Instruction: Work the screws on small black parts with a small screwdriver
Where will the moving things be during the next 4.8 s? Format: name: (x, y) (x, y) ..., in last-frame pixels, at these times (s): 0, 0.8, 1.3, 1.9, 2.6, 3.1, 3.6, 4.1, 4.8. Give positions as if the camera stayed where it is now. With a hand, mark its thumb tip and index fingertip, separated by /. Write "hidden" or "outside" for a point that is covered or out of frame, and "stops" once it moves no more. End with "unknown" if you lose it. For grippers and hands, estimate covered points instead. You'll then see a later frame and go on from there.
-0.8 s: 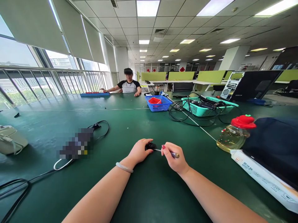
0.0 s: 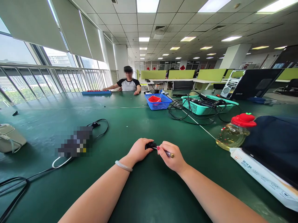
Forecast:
small silver screwdriver: (164, 152) (169, 147) (169, 150) (170, 143) (170, 142) (169, 145) (167, 148) (167, 147) (162, 154)
right hand: (159, 147)/(160, 157) (164, 140)/(164, 151) (164, 142)/(164, 154) (165, 135)/(167, 143) (166, 135)/(167, 144) (162, 139)/(162, 146) (160, 143)/(159, 149) (160, 143)/(160, 149) (154, 150)/(156, 158)

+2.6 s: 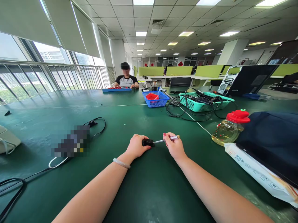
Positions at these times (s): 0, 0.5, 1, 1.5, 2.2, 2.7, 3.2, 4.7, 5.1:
small silver screwdriver: (167, 139) (165, 142) (163, 146) (164, 145) (158, 151) (163, 145) (163, 144) (160, 150) (155, 157)
right hand: (163, 133)/(164, 142) (159, 137)/(159, 143) (156, 141)/(156, 146) (157, 141)/(157, 147) (151, 148)/(153, 155) (158, 138)/(157, 148) (157, 138)/(158, 149) (155, 147)/(155, 155) (149, 156)/(151, 159)

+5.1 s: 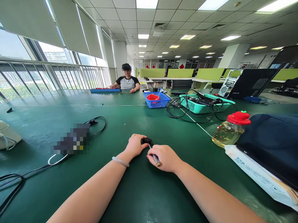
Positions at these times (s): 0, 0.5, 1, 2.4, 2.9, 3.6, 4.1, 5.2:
small silver screwdriver: (155, 157) (158, 152) (162, 144) (167, 140) (166, 143) (163, 145) (163, 141) (159, 142)
right hand: (149, 155)/(150, 158) (153, 149)/(153, 155) (157, 141)/(155, 149) (164, 131)/(161, 141) (161, 135)/(159, 146) (158, 139)/(154, 147) (157, 139)/(157, 141) (155, 141)/(152, 144)

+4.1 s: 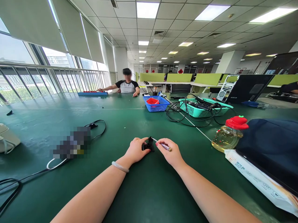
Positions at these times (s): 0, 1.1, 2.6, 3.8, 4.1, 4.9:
small silver screwdriver: (162, 145) (159, 146) (162, 143) (168, 139) (163, 139) (160, 140)
left hand: (149, 150)/(149, 139) (150, 152)/(151, 144) (150, 152)/(151, 143) (144, 142)/(148, 135) (144, 144)/(145, 140) (146, 146)/(148, 144)
right hand: (157, 143)/(157, 145) (155, 145)/(152, 148) (159, 139)/(158, 144) (165, 136)/(164, 138) (160, 139)/(158, 137) (159, 140)/(155, 138)

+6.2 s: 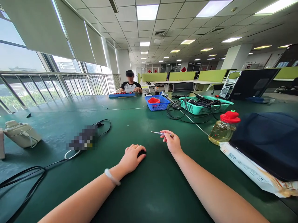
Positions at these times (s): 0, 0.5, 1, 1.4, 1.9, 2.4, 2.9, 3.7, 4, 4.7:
black plastic housing: (141, 154) (77, 163) (71, 167) (87, 162) (86, 165) (86, 165) (86, 165) (75, 170) (78, 169) (81, 168)
small black plastic insert: hidden hidden (80, 160) (80, 156) (80, 152) (73, 169) hidden hidden hidden hidden
left hand: (144, 155)/(146, 153) (83, 160)/(83, 157) (78, 163)/(78, 160) (90, 163)/(91, 158) (79, 154)/(80, 151) (69, 166)/(75, 166) (85, 169)/(83, 165) (80, 170)/(68, 170) (86, 156)/(75, 162) (82, 156)/(81, 164)

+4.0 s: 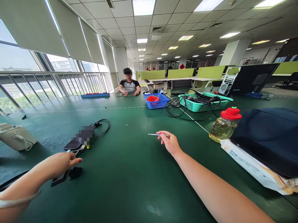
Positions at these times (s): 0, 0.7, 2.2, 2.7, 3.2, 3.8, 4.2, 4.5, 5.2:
small silver screwdriver: (159, 135) (159, 135) (158, 135) (159, 136) (158, 136) (158, 135) (158, 136) (158, 135) (167, 132)
black plastic housing: (75, 172) (79, 170) hidden hidden (74, 171) (73, 170) (75, 169) (76, 170) (153, 141)
left hand: (83, 158)/(73, 165) (79, 158)/(79, 166) (84, 161)/(80, 166) unknown
right hand: (160, 132)/(156, 134) (160, 132)/(156, 135) (159, 132)/(156, 135) (159, 132)/(156, 135) (159, 133)/(155, 135) (159, 133)/(155, 135) (159, 133)/(155, 135) (159, 133)/(155, 135) (165, 128)/(164, 133)

